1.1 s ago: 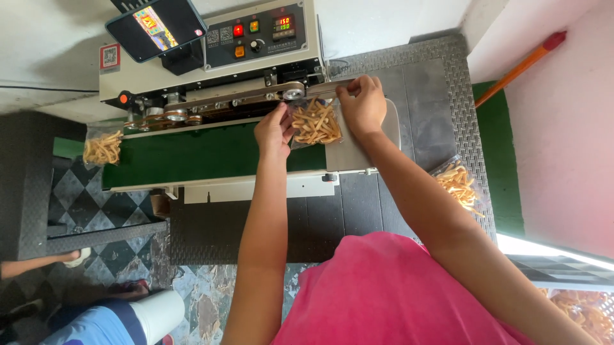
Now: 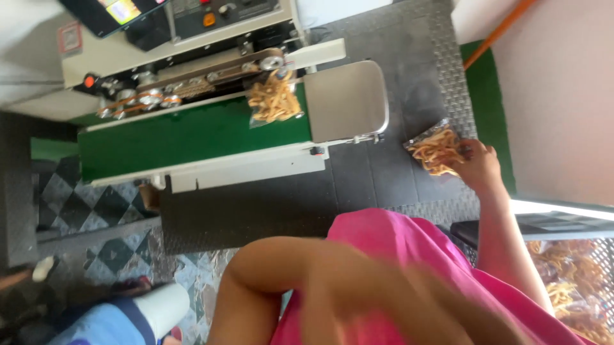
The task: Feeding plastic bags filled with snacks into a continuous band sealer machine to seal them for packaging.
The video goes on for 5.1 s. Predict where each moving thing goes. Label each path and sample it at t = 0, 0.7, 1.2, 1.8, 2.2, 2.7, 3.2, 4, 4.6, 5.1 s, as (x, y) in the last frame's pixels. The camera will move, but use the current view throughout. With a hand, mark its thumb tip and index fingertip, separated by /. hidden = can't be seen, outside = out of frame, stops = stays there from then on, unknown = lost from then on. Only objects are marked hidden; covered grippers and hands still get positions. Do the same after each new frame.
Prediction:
clear bag of snack sticks: (436, 149) (449, 146) (390, 174) (381, 180) (388, 172) (372, 151) (377, 137) (347, 107) (346, 105) (316, 88)
left hand: (326, 242)/(376, 221) (381, 176)/(377, 176) (374, 162)/(395, 155) (389, 174)/(390, 166) (375, 164)/(346, 115) (356, 122)/(352, 123) (356, 125)/(350, 118) (335, 83)/(330, 84) (318, 83)/(317, 86) (287, 70)/(286, 76)
right hand: (444, 161)/(461, 144) (450, 159)/(456, 155) (443, 177)/(427, 169) (421, 164)/(412, 179) (398, 179)/(401, 185) (385, 127)/(386, 127) (396, 107)/(395, 113) (367, 68)/(360, 77) (365, 71)/(369, 76) (332, 50)/(335, 55)

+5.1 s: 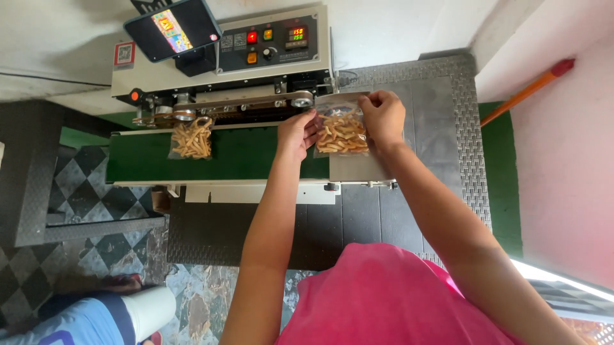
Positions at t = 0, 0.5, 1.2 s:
clear bag of snack sticks: (342, 129) (329, 131) (311, 133)
left hand: (317, 109)/(315, 113) (303, 109)/(301, 114) (255, 133)/(268, 143)
right hand: (362, 98)/(364, 103) (354, 102)/(361, 106) (362, 130)/(370, 124)

